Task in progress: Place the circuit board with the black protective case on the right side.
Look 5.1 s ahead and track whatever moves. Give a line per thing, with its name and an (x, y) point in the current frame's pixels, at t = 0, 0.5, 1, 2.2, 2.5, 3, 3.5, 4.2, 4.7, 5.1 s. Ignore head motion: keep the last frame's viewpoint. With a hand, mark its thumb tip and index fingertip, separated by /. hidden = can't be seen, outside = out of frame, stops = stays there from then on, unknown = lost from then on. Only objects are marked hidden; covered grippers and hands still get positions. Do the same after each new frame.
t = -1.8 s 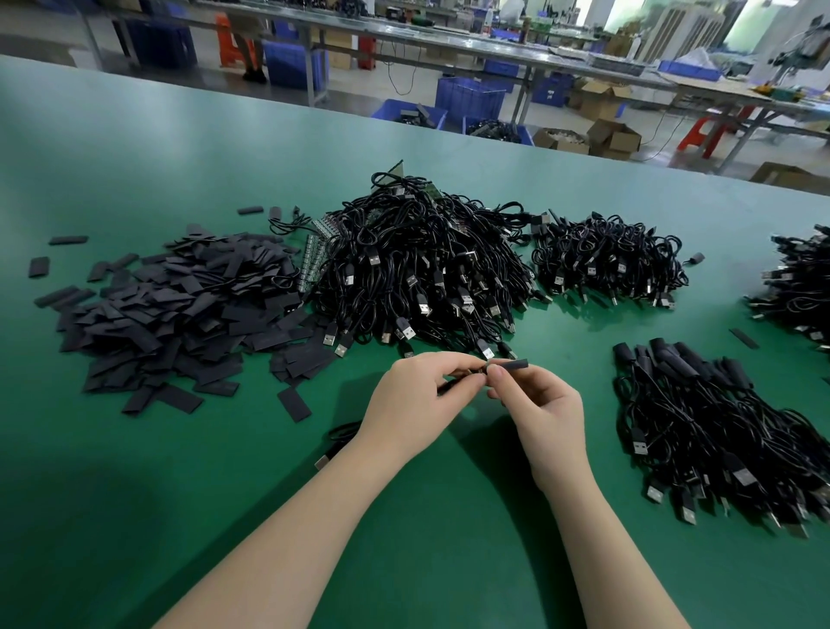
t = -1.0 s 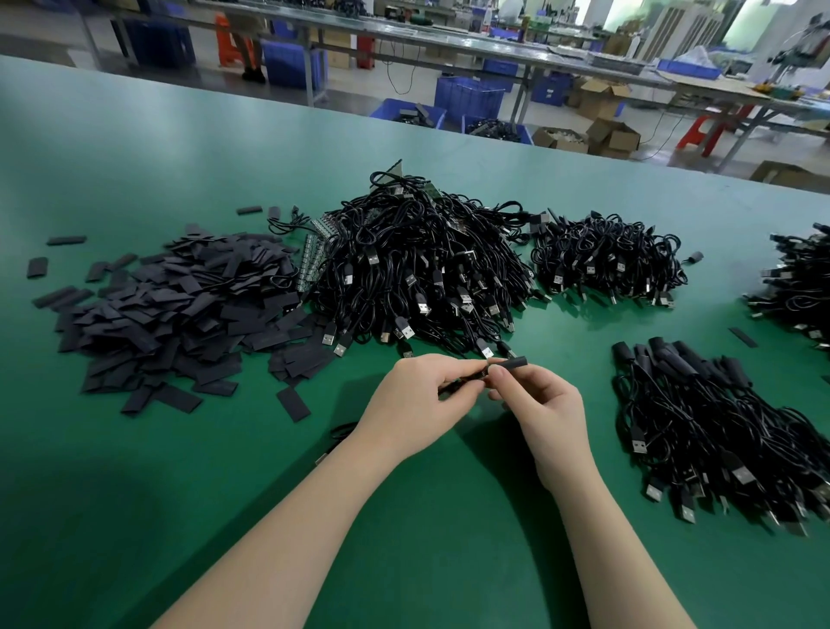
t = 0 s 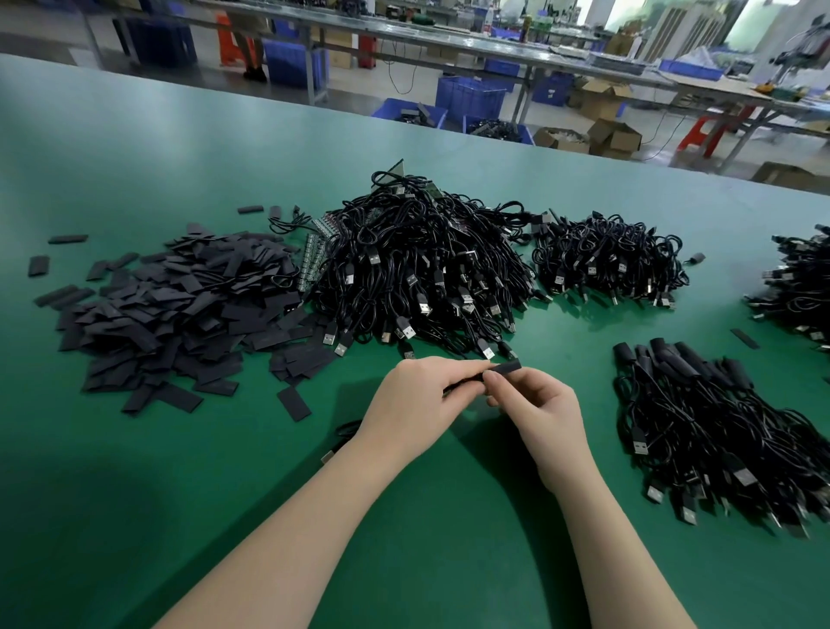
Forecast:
left hand: (478, 383)/(493, 359) (485, 379)/(490, 366) (480, 384)/(483, 374) stops
right hand: (485, 375)/(482, 385) (491, 372)/(492, 369) (508, 364)/(496, 364) (506, 361)/(512, 345) (491, 370)/(489, 363) (490, 370)/(486, 371) (513, 360)/(509, 343) (488, 372)/(494, 356) (488, 369)/(494, 359) (476, 376)/(474, 369)

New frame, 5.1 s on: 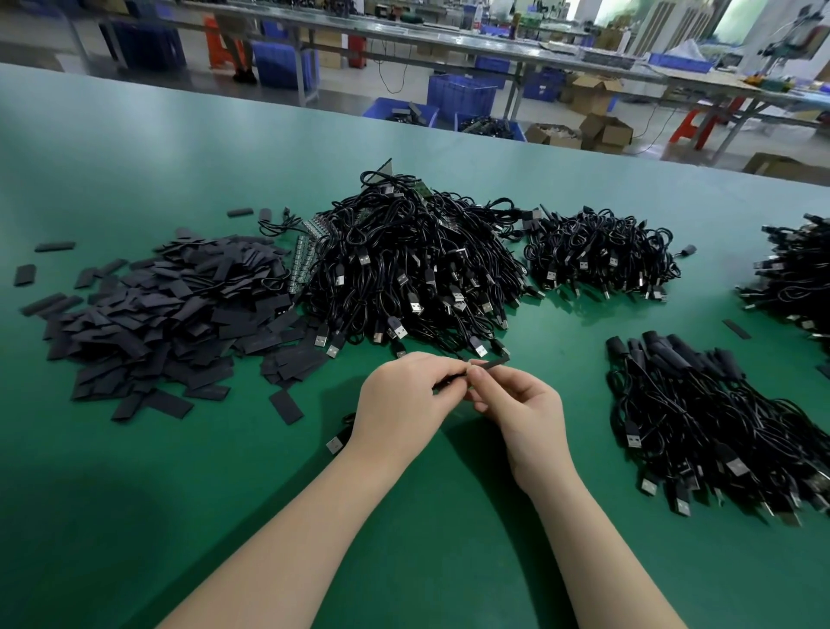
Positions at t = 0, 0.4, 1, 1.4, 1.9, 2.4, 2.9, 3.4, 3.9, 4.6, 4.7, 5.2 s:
black USB cable with small circuit board: (446, 381) (450, 387) (447, 380) (442, 388) (445, 384) (450, 387) (448, 380) (446, 387) (458, 392) (451, 388) (451, 386) (480, 386)
black protective sleeve: (485, 366) (489, 364) (489, 362) (488, 360) (492, 363) (490, 367) (477, 362) (472, 367) (484, 372) (494, 357) (490, 360) (515, 347)
left hand: (462, 376)/(475, 368) (466, 378)/(476, 370) (461, 378)/(470, 372) (458, 380)/(465, 383) (464, 379)/(470, 371) (467, 386)/(479, 372) (460, 381)/(463, 358) (458, 379)/(466, 360) (469, 384)/(482, 361) (467, 376)/(482, 354) (466, 378)/(477, 354) (470, 388)/(483, 377)
right hand: (468, 374)/(466, 367) (470, 374)/(467, 368) (467, 372)/(467, 366) (463, 374)/(462, 362) (474, 372)/(473, 359) (472, 375)/(470, 379) (478, 374)/(493, 337) (475, 378)/(485, 342) (495, 364)/(502, 344) (480, 367)/(481, 352) (477, 368)/(469, 371) (486, 371)/(485, 371)

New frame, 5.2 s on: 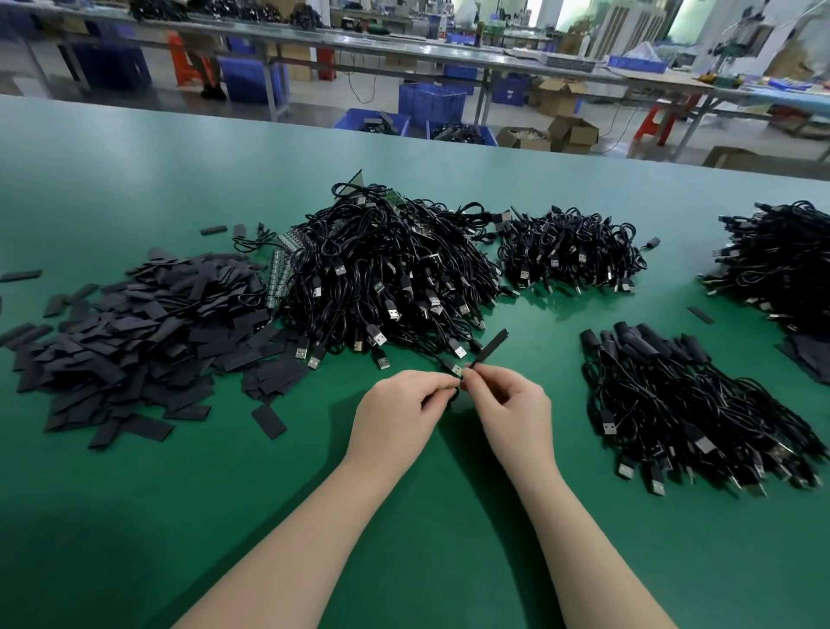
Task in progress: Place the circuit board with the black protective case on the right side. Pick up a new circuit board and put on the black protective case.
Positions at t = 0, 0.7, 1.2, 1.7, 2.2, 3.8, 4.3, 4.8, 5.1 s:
black USB cable with small circuit board: (459, 386) (672, 395) hidden hidden hidden hidden hidden hidden hidden
black protective sleeve: (490, 346) (667, 355) hidden hidden hidden hidden hidden hidden hidden
circuit board strip with attached cables: (354, 185) (354, 185) (354, 185) (354, 185) (357, 176) hidden hidden hidden (304, 332)
left hand: (450, 389)/(461, 378) (439, 376)/(455, 360) (416, 355)/(426, 339) (406, 358)/(395, 374) (422, 352)/(436, 344) unknown
right hand: (465, 371)/(463, 372) (667, 369)/(693, 395) (394, 232)/(404, 198) (325, 269)/(311, 244) (359, 166)/(376, 184) unknown

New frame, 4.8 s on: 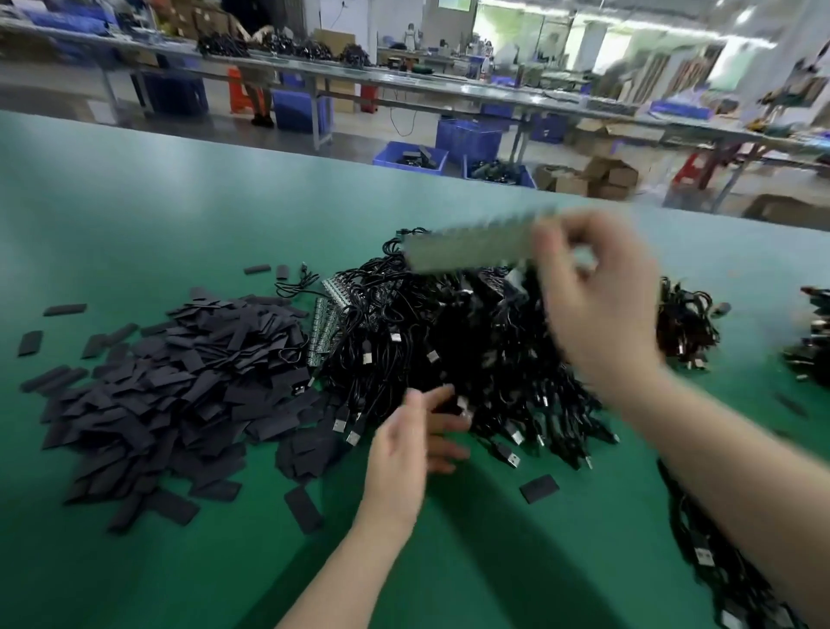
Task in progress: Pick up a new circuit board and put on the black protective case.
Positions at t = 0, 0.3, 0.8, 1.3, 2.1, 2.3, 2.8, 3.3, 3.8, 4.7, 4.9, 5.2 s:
circuit board strip with attached cables: hidden (360, 428) (335, 439) (422, 381) (448, 301) (454, 280) stops
circuit board strip with attached cables: hidden (566, 314) (584, 308) outside (817, 371) (800, 431) (529, 366) (472, 493) (496, 469) (514, 475) (513, 472) (493, 456)
black USB cable with small circuit board: hidden hidden hidden hidden hidden hidden hidden hidden (561, 569) (578, 595) (574, 573) (574, 503)

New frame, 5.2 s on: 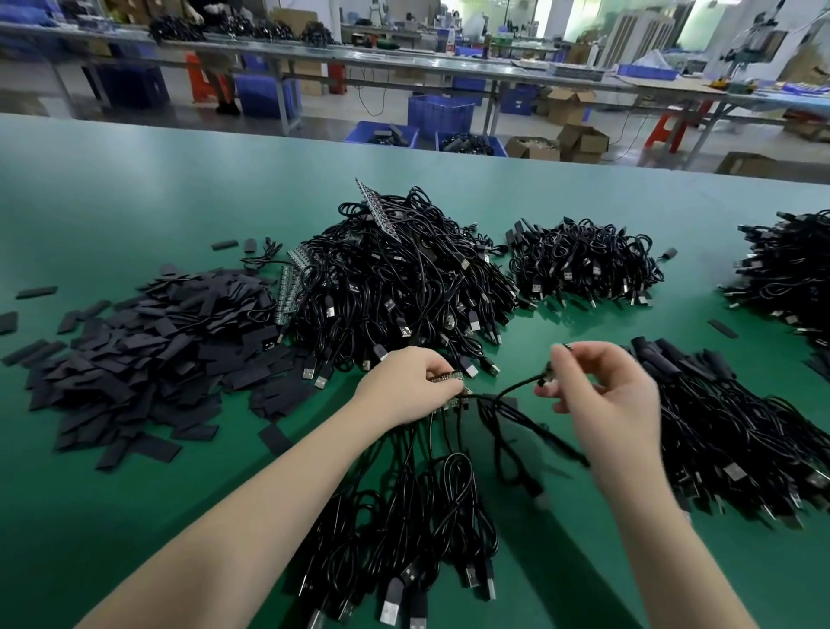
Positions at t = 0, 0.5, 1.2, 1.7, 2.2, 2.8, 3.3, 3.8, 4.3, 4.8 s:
black protective sleeve: (503, 403) (503, 403) (503, 403) (503, 403) (503, 403) (486, 382) (463, 391) (459, 397) (457, 399) (464, 398)
circuit board strip with attached cables: (441, 379) (435, 382) (422, 390) stops
black USB cable with small circuit board: (508, 409) hidden hidden (561, 409) (380, 356) (329, 391) (329, 398) stops

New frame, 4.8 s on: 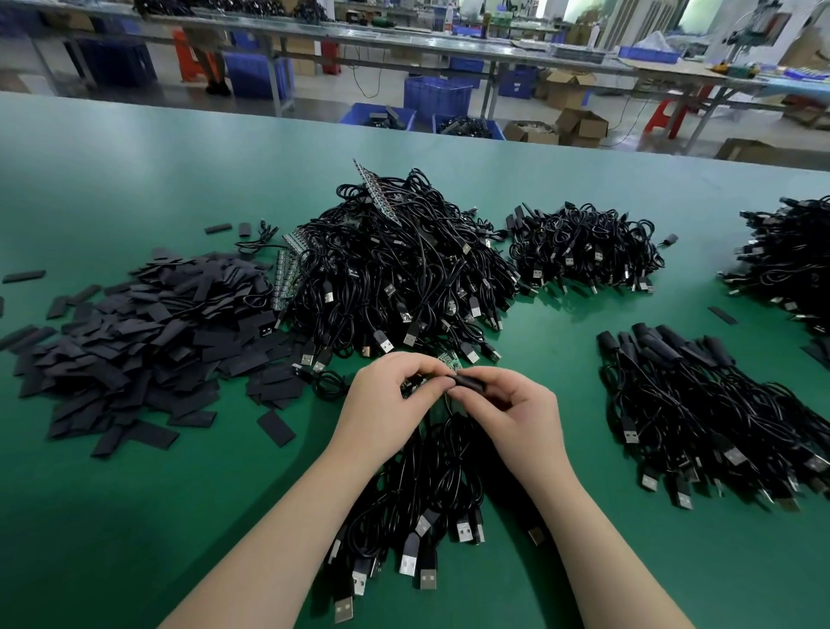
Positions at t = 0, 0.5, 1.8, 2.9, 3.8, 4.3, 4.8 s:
black protective sleeve: (468, 384) (469, 379) (496, 369) (481, 372) (481, 377) stops
left hand: (451, 377)/(460, 376) (443, 371)/(453, 369) (449, 373)/(454, 355) (445, 370)/(461, 365) stops
right hand: (449, 390)/(455, 372) (451, 388)/(457, 367) (481, 367)/(484, 365) (475, 377)/(480, 360) (471, 389)/(478, 365) (471, 393)/(478, 372) (461, 389)/(475, 373)

